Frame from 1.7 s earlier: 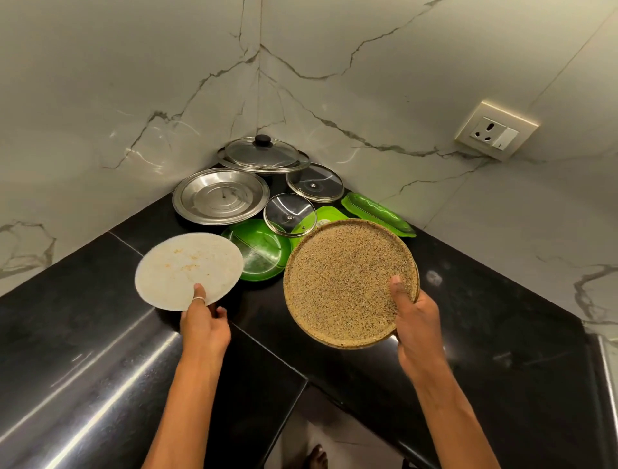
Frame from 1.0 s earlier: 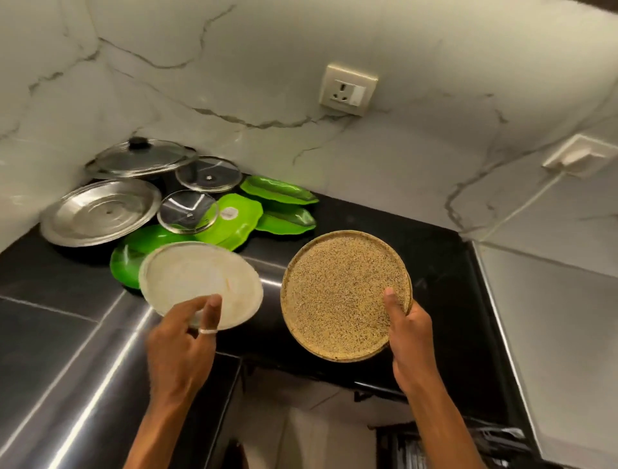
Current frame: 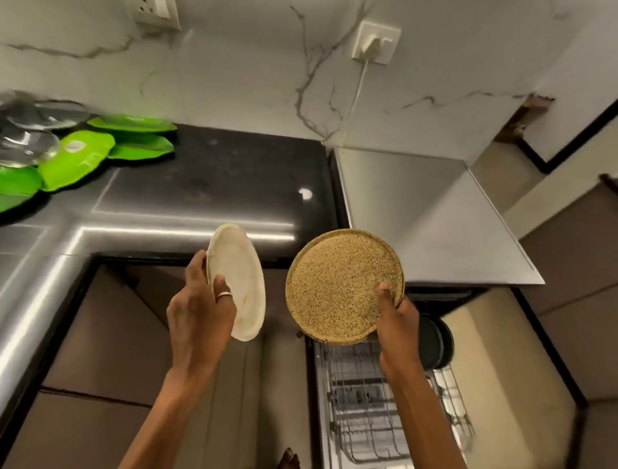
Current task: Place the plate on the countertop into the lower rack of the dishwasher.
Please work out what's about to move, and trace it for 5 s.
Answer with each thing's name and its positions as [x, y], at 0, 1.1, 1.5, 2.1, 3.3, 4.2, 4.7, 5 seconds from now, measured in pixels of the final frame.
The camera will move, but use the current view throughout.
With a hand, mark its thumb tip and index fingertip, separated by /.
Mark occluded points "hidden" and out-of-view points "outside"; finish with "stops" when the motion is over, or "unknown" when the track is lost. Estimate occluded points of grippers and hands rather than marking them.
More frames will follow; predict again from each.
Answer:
white round plate: [238, 280] [381, 366] [387, 366] [384, 375] [403, 343] stops
speckled tan plate: [345, 285] [466, 385] [431, 345] [414, 343] [420, 340] stops
left hand: [220, 280]/[201, 249] [391, 386]/[383, 373] [397, 379]/[387, 369] [388, 376]/[378, 365] [389, 373]/[374, 358] [384, 360]/[372, 349] [290, 424]/[271, 403] [112, 450]/[84, 425]
right hand: [383, 285]/[378, 282] [487, 385]/[483, 390] [443, 346]/[444, 346] [423, 341]/[428, 341] [412, 342]/[415, 343] [409, 346]/[407, 352] [332, 420]/[329, 422] [185, 408]/[184, 416]

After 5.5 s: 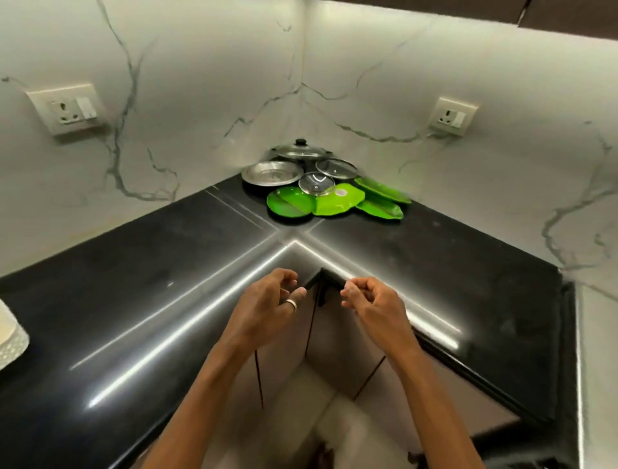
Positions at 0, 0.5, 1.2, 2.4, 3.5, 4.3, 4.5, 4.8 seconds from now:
round green plate: [291, 202] [291, 202] [291, 200] [298, 187] [341, 193] [461, 375] [468, 443] outside
green leaf-shaped plate: [338, 200] [338, 200] [338, 200] [341, 194] [395, 200] [612, 452] outside outside
left hand: [304, 290]/[297, 275] [306, 227]/[304, 225] [286, 213]/[285, 221] [287, 205]/[294, 203] [329, 210]/[335, 206] [430, 386]/[440, 383] [433, 457]/[450, 451] outside
right hand: [348, 284]/[345, 288] [335, 230]/[334, 233] [334, 202]/[333, 206] [346, 203]/[345, 210] [400, 202]/[402, 201] outside outside outside

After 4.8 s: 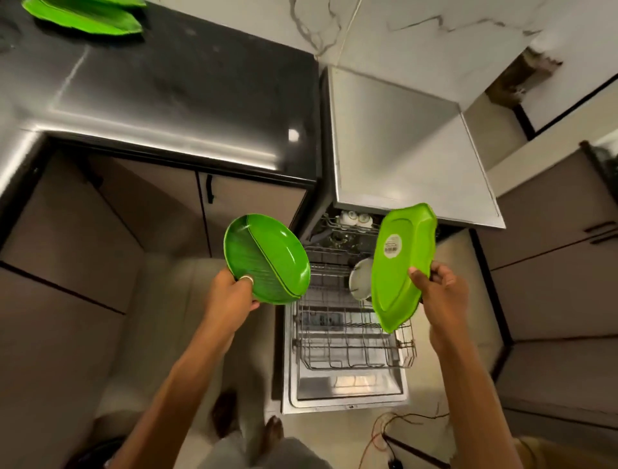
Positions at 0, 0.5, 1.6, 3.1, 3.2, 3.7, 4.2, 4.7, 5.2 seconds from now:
round green plate: [267, 259] [314, 285] [327, 293] [361, 276] [358, 276] [357, 276] [363, 266] [363, 266] hidden
green leaf-shaped plate: [403, 266] [431, 304] [345, 281] [349, 275] [349, 275] [349, 275] [349, 275] [349, 275] hidden
left hand: [245, 280]/[259, 274] [298, 304]/[305, 298] [322, 303]/[320, 302] [350, 308]/[343, 309] [350, 308]/[345, 309] [347, 304]/[342, 306] [336, 270]/[330, 274] [225, 232]/[217, 230] [30, 148]/[19, 142]
right hand: [408, 268]/[409, 261] [433, 302]/[430, 302] [343, 280]/[346, 279] [368, 268]/[369, 269] [363, 271]/[363, 272] [360, 266]/[371, 266] [351, 268]/[353, 270] [270, 215]/[269, 218] [83, 109]/[88, 117]

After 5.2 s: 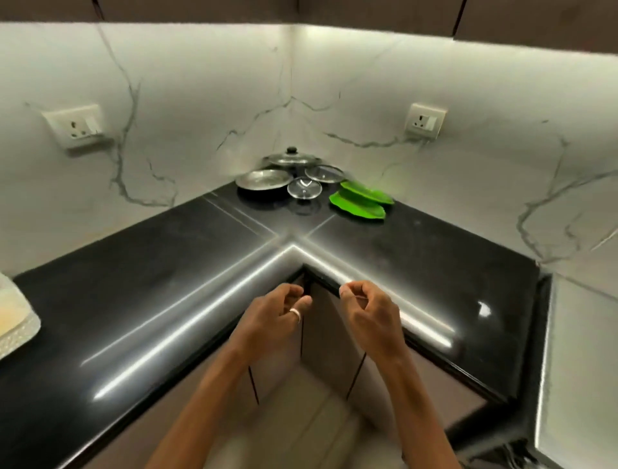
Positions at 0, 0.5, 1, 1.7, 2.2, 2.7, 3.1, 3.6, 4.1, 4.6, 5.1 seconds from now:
green leaf-shaped plate: [357, 205] [357, 205] [357, 205] [349, 201] [328, 198] [331, 194] [338, 187] [366, 215] [393, 290] [393, 411] outside
green leaf-shaped plate: [367, 192] [367, 192] [367, 192] [367, 192] [362, 190] [365, 190] [372, 186] [402, 224] [444, 291] [508, 461] outside
left hand: [308, 300]/[303, 291] [330, 232]/[330, 234] [348, 211]/[341, 225] [343, 209]/[345, 211] [318, 203]/[317, 206] [320, 199]/[319, 201] [327, 189]/[325, 191] [360, 208]/[357, 211] [383, 269]/[377, 273] [384, 384]/[374, 389] outside
right hand: [343, 288]/[343, 291] [363, 230]/[363, 233] [367, 209]/[370, 209] [366, 191]/[368, 192] [356, 199]/[358, 199] [366, 205]/[363, 202] [378, 180]/[378, 183] [408, 214]/[409, 219] [452, 279]/[453, 285] [524, 437]/[524, 447] outside

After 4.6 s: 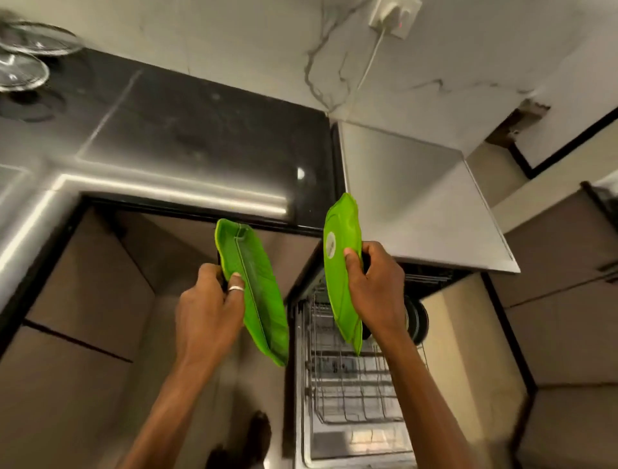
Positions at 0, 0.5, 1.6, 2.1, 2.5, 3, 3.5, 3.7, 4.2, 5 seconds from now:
green leaf-shaped plate: [253, 291] [336, 337] [334, 329] [334, 326] [340, 315] [335, 310] [335, 313] [337, 314] [337, 318] [341, 319]
green leaf-shaped plate: [344, 271] [417, 333] [350, 322] [352, 317] stops
left hand: [236, 273]/[229, 283] [322, 318]/[314, 326] [331, 319]/[327, 321] [331, 317]/[326, 318] [342, 310]/[334, 312] [336, 318]/[328, 319] [334, 318]/[327, 319] [334, 321]/[327, 322] [335, 325]/[328, 325] [331, 328]/[323, 328]
right hand: [349, 247]/[351, 254] [424, 315]/[425, 324] [351, 318]/[350, 320] [339, 337]/[338, 336] [340, 341]/[336, 336] [338, 334]/[337, 329] [339, 335]/[338, 331] [340, 333]/[341, 329] [343, 339]/[342, 338] [345, 325]/[344, 326]

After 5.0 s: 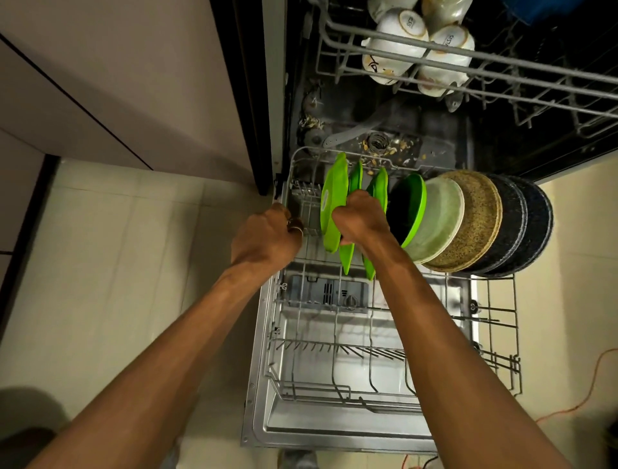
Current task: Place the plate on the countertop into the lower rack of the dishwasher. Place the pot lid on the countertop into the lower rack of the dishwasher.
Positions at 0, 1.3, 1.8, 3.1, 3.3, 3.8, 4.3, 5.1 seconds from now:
green leaf-shaped plate: [334, 202] [310, 211] hidden hidden hidden hidden hidden hidden
left hand: [301, 221]/[291, 219] [261, 211]/[260, 207] unknown
right hand: [343, 218]/[339, 220] [317, 222]/[329, 217] unknown

